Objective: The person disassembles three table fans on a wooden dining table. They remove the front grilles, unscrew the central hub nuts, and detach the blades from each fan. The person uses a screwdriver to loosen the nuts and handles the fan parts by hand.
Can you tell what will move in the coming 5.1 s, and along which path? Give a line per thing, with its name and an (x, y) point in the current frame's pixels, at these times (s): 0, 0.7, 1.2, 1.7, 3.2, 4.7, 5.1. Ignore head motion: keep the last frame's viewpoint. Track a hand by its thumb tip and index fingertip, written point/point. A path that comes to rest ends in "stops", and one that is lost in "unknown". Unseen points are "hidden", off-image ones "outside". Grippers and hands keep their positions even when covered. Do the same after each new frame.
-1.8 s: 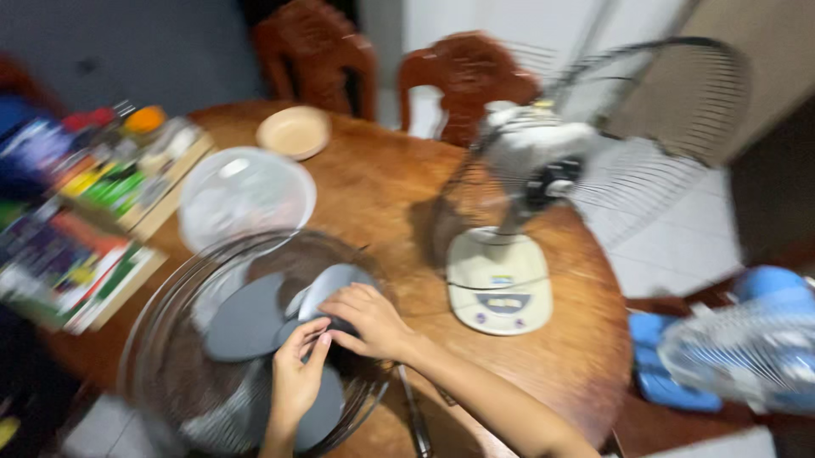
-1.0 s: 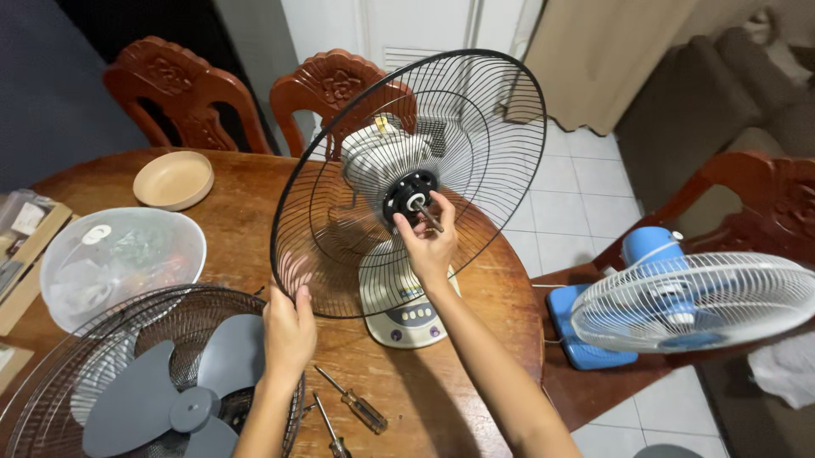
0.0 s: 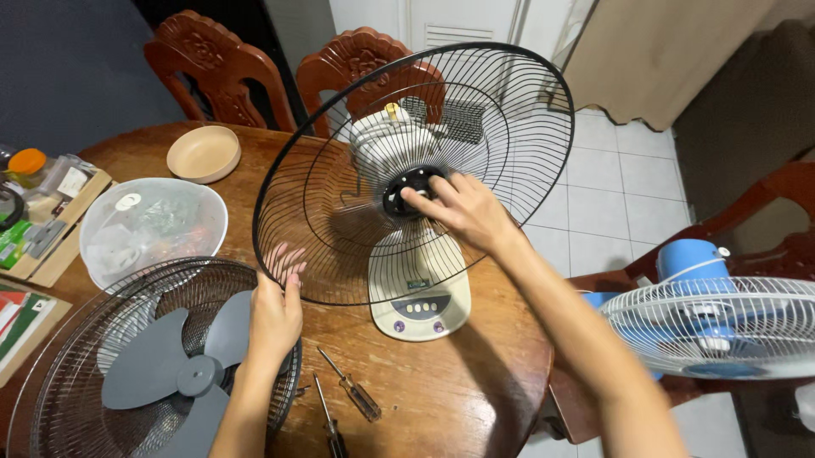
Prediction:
black wire rear fan grille: (414, 181) (410, 195) (401, 211) (396, 218) (402, 215) stops
black plastic grille lock nut: (419, 195) (420, 201) (411, 214) (408, 216) (420, 209) stops
left hand: (291, 274)/(284, 246) (305, 281)/(294, 267) (304, 290)/(294, 263) stops
right hand: (432, 209)/(405, 189) (426, 181)/(444, 200) (406, 224)/(420, 194) (422, 215)/(412, 201) (421, 199)/(444, 195) (414, 207)/(444, 191) (422, 191)/(452, 193)

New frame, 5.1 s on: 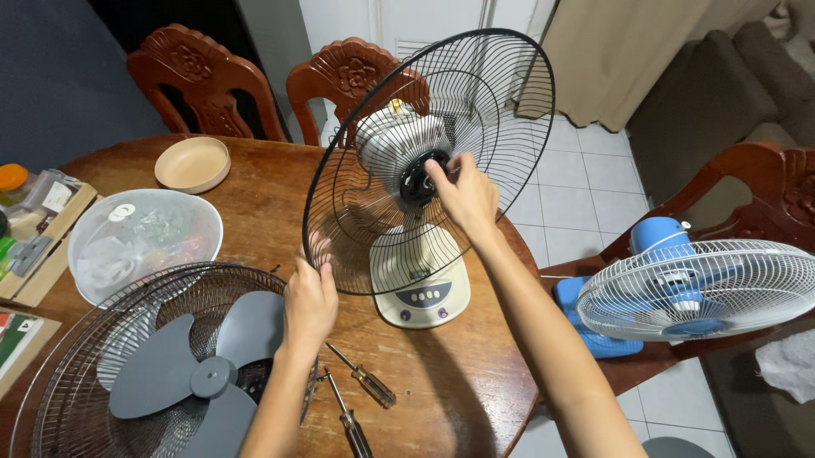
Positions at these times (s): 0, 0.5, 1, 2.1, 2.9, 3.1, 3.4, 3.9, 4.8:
left hand: (326, 265)/(313, 235) (326, 265)/(314, 237) (326, 265)/(313, 238) (324, 266)/(313, 239) (323, 266)/(312, 236) (324, 268)/(311, 239) (323, 266)/(310, 236) (317, 238)/(313, 227) (299, 231)/(302, 219)
right hand: (428, 168)/(453, 170) (423, 199)/(425, 168) (424, 195)/(434, 170) (419, 180)/(448, 174) (417, 190)/(440, 167) (425, 196)/(421, 166) (416, 183)/(446, 171) (429, 192)/(417, 176) (419, 206)/(423, 175)

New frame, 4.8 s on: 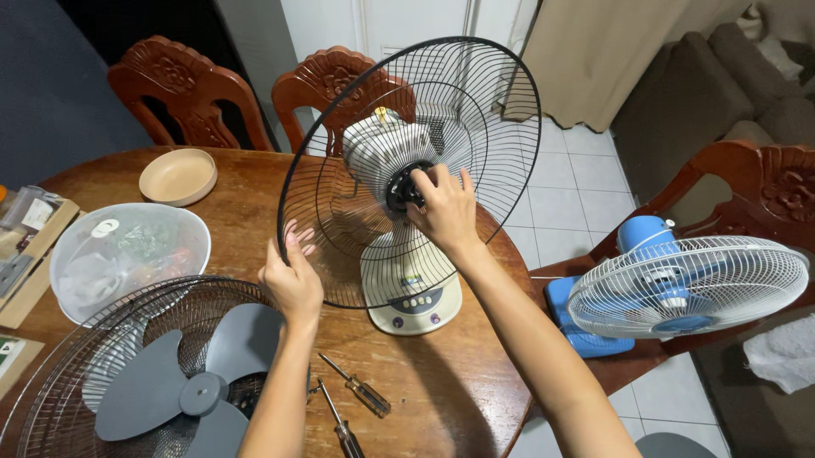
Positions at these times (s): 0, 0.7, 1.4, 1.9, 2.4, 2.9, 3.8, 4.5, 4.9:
black wire rear fan grille: (410, 178) (407, 176) (413, 177) (415, 180) (427, 211) (289, 273) (187, 370) (198, 367) (156, 368)
black plastic grille lock nut: (418, 187) (420, 189) (420, 192) (490, 258) (540, 284) (442, 280) (276, 294) (217, 380) (203, 386)
left hand: (291, 234)/(293, 222) (289, 233)/(290, 222) (290, 235)/(291, 226) (276, 240)/(278, 228) (270, 266)/(271, 261) (140, 393)/(148, 379) outside outside (116, 411)/(58, 410)
right hand: (412, 206)/(415, 174) (407, 201)/(429, 172) (420, 204)/(412, 188) (498, 263)/(495, 249) (553, 287)/(547, 268) (458, 281)/(447, 262) (271, 289)/(273, 284) (226, 396)/(213, 368) (263, 339)/(262, 317)

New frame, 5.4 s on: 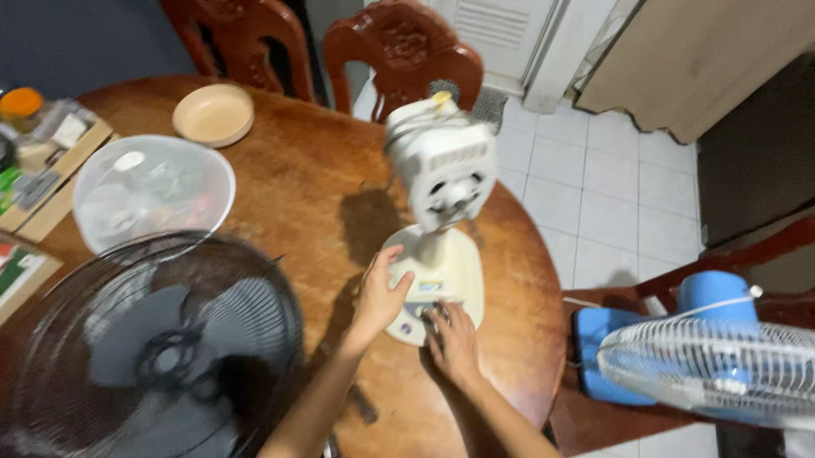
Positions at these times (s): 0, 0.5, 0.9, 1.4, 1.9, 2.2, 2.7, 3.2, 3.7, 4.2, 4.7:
cream table fan body: (436, 229) (418, 219) (353, 189) (319, 147) (393, 226) stops
blue table fan with white grille: (713, 356) (713, 356) (713, 356) (713, 356) (713, 356) (713, 356) (713, 356) (671, 346) (638, 335) (634, 336) (629, 327)
left hand: (410, 274)/(396, 249) (437, 220)/(425, 226) (371, 187)/(351, 192) (349, 243)/(337, 224) (410, 333)/(405, 315) (480, 400)/(481, 382) (560, 425)/(564, 410) (806, 375)/(791, 324) (789, 373)/(802, 302) (773, 369)/(782, 304) (771, 360)/(773, 305)
right hand: (432, 336)/(430, 311) (442, 331)/(431, 306) (403, 291)/(382, 270) (359, 260)/(345, 237) (404, 326)/(405, 291) (486, 395)/(495, 372) (592, 432)/(600, 422) (799, 431)/outside outside outside outside

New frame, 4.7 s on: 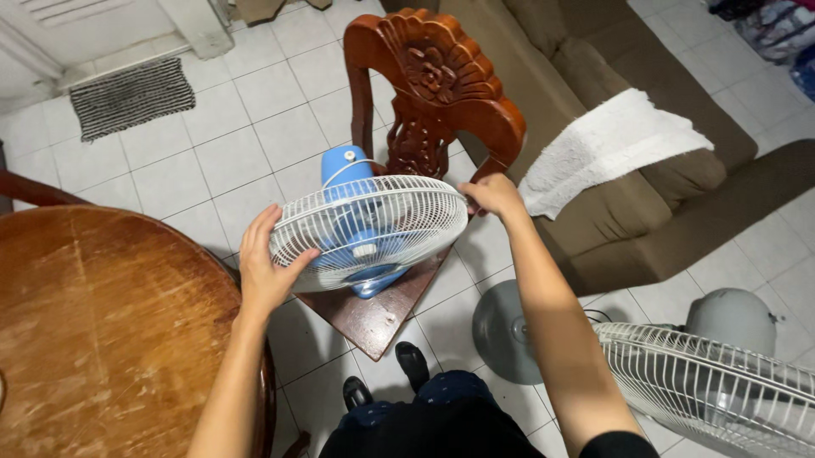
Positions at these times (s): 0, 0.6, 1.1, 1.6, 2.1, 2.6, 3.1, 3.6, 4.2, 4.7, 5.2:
blue table fan with white grille: (365, 229) (366, 228) (365, 231) (355, 238) (351, 240) (351, 240) (352, 243) (344, 244) (359, 231) (362, 220) (361, 209)
left hand: (317, 251)/(278, 210) (322, 251)/(282, 209) (321, 251)/(282, 207) (222, 264)/(229, 259) (238, 277)/(252, 277) (240, 267)/(251, 273) (245, 271)/(257, 271) (230, 261)/(225, 273) (314, 285)/(272, 203) (321, 249)/(291, 196) (307, 225)/(277, 183)
right hand: (463, 186)/(471, 203) (461, 189)/(472, 205) (471, 191)/(469, 206) (409, 243)/(424, 203) (380, 245)/(406, 188) (381, 247)/(406, 189) (383, 247)/(408, 190) (377, 252)/(403, 194) (426, 221)/(458, 178) (425, 166)/(435, 149) (406, 126)/(422, 120)

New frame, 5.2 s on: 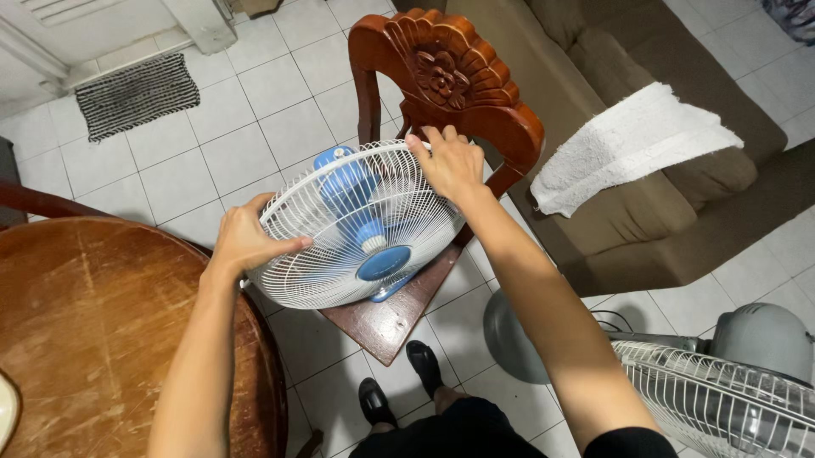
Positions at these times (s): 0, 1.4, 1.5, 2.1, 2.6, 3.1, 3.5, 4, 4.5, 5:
blue table fan with white grille: (363, 224) (369, 218) (369, 217) (342, 224) (340, 231) (343, 231) (346, 233) (367, 242) stops
left hand: (305, 244)/(275, 198) (313, 246)/(284, 192) (315, 248)/(284, 190) (258, 306)/(257, 303) (317, 281)/(322, 271) (324, 277)/(329, 267) (313, 274)/(312, 270) (272, 306)/(284, 297) (249, 290)/(265, 280) (253, 290)/(258, 287)
right hand: (410, 139)/(428, 131) (436, 226)/(433, 225) (440, 226)/(435, 225) (407, 232)/(410, 216) (330, 234)/(326, 193) (329, 229)/(325, 189) (331, 229)/(331, 188) (382, 246)/(394, 211) (493, 215)/(495, 208) (488, 200)/(487, 190)

